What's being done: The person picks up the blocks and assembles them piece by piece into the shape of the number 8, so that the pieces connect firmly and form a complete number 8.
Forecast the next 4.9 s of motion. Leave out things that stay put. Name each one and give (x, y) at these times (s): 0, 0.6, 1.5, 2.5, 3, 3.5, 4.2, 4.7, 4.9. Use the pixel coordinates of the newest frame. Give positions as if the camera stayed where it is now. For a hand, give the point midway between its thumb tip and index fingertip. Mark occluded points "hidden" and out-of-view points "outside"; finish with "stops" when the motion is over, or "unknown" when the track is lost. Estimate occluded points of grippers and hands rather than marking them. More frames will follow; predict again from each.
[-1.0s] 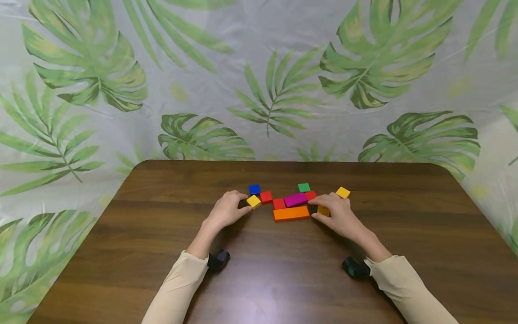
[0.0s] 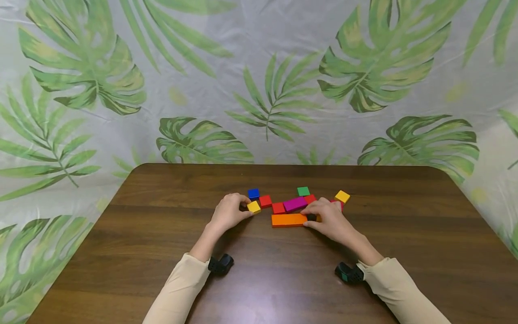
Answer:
long orange block: (289, 220) (290, 226) (285, 241) (285, 251) stops
yellow square block: (254, 208) (256, 215) (263, 227) (265, 237) stops
left hand: (255, 208) (258, 215) (264, 226) (267, 236) stops
right hand: (305, 218) (305, 225) (302, 242) (302, 252) (302, 253) stops

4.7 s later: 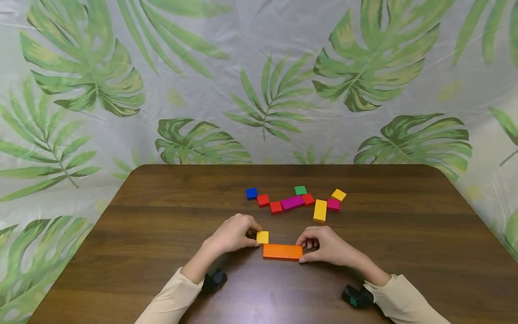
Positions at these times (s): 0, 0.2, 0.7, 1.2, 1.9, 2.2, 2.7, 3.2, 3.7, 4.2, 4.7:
red square block: (263, 200) (263, 200) (263, 200) (263, 200) (262, 203) (261, 212) (261, 219) (263, 222) stops
left hand: (264, 237) (264, 238) (263, 233) (263, 204) (269, 202) (267, 210) (266, 217) stops

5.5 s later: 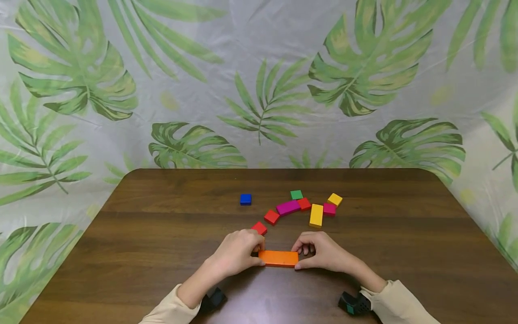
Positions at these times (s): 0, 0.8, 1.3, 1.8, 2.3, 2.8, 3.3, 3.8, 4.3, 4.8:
red square block: (272, 217) (272, 217) (272, 217) (271, 217) (273, 220) (282, 225) (291, 231) (295, 240) (296, 244) (296, 244)
right hand: (297, 259) (297, 252) (289, 224) (276, 216) (276, 220) (285, 224) (295, 232) (300, 239) (300, 244) (299, 245)

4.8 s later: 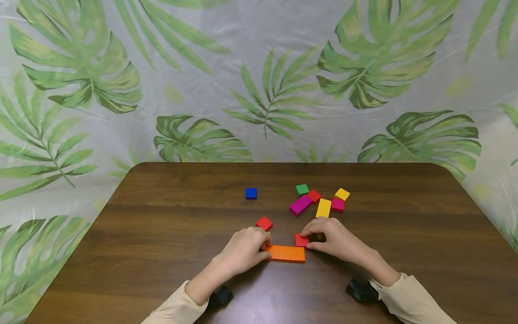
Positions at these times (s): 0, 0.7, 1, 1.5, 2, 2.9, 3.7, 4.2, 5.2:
pink square block: (338, 204) (338, 204) (338, 204) (337, 204) (337, 207) (341, 224) (324, 234) (305, 225) (298, 226)
right hand: (305, 241) (305, 242) (315, 229) (339, 205) (341, 207) (345, 226) (328, 235) (309, 227) (303, 227)

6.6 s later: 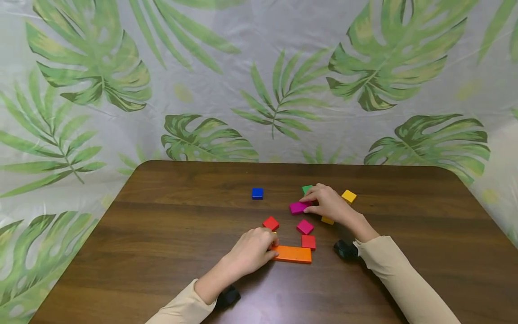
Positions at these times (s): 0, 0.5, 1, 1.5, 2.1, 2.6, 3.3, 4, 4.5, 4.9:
long magenta block: (301, 207) (290, 212) (289, 216) stops
left hand: (280, 249) (280, 249) (280, 249) (280, 249) (280, 249) (280, 249) (280, 249) (279, 244) (263, 217) (258, 191)
right hand: (305, 207) (293, 211) (292, 215) (292, 216) (293, 214) (308, 229) (313, 245) stops

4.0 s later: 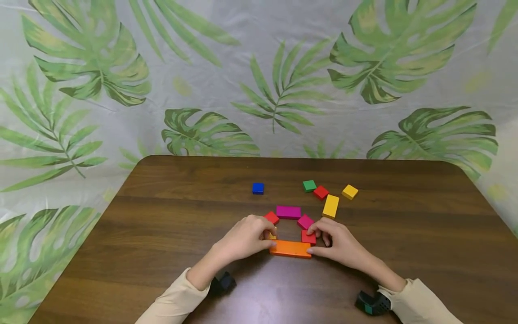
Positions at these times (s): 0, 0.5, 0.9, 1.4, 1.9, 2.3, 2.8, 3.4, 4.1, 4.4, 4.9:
blue square block: (258, 188) (258, 188) (258, 188) (259, 190) (252, 201) (249, 212) (247, 237) (260, 262) (266, 261) stops
left hand: (278, 240) (263, 212) (258, 186) (261, 188) (255, 199) (251, 212) (249, 237) (260, 262) (268, 259) stops

